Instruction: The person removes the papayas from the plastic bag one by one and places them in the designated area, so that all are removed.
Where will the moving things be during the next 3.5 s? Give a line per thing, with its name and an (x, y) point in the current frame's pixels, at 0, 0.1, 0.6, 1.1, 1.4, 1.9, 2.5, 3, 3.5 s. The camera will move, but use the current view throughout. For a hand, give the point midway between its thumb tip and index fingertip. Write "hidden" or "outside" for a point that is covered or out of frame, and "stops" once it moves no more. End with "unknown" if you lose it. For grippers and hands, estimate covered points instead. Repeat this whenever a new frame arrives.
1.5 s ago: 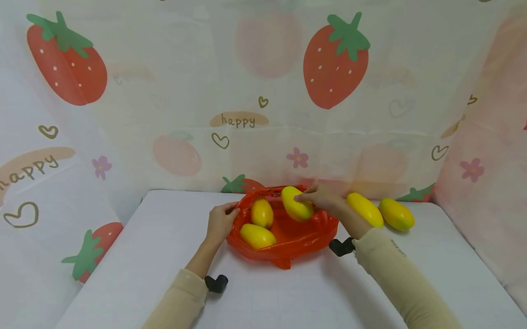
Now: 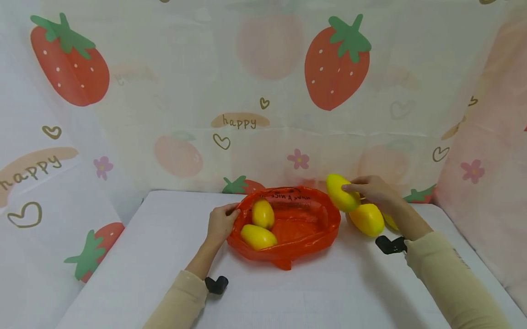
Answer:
small yellow papaya: (343, 192) (348, 191) (368, 188) (385, 183) (395, 185) (413, 192) (423, 199) (426, 206) (423, 213)
right hand: (335, 185) (340, 183) (358, 181) (375, 176) (386, 179) (404, 186) (410, 194) (412, 199) (410, 207)

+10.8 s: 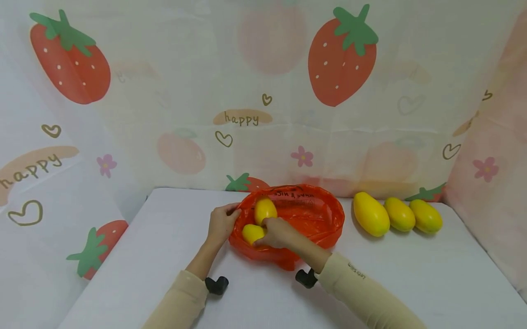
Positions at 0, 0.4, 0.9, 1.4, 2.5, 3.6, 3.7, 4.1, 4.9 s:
yellow papaya: (258, 236) (258, 235) (258, 235) (262, 232) (281, 216) (294, 208) (296, 207) (307, 208) (338, 215)
right hand: (254, 232) (253, 232) (253, 231) (260, 223) (275, 208) (288, 201) (290, 200) (300, 200) (329, 204)

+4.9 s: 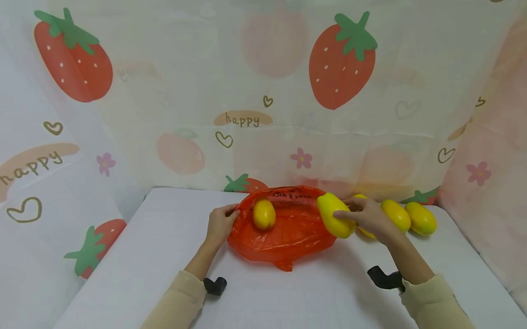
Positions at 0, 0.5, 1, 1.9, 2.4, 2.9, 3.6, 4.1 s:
yellow papaya: (336, 216) (349, 220) (362, 228) (386, 240) (399, 246) (405, 251) (402, 254) (400, 254)
right hand: (328, 205) (343, 210) (355, 218) (377, 228) (388, 232) (394, 237) (388, 242) (389, 240)

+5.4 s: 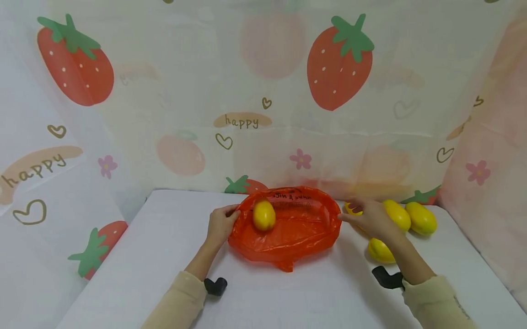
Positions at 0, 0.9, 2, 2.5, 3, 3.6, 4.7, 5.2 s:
right hand: (332, 206) (300, 200) (274, 203) (267, 204) (265, 206) (261, 205) (259, 208) (264, 208)

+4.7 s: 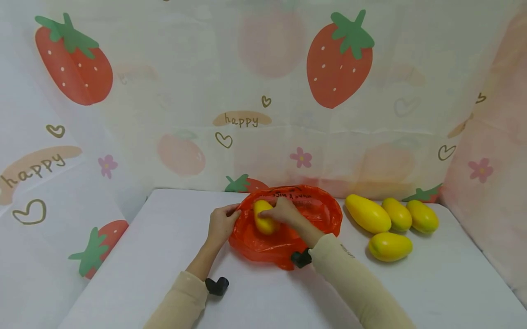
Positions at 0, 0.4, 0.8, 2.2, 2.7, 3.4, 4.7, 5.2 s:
yellow papaya: (265, 217) (269, 218) (272, 217) (300, 212) (318, 211) (353, 203) (417, 226) (428, 240)
right hand: (260, 207) (265, 207) (267, 207) (293, 203) (307, 202) (341, 193) (407, 216) (418, 228)

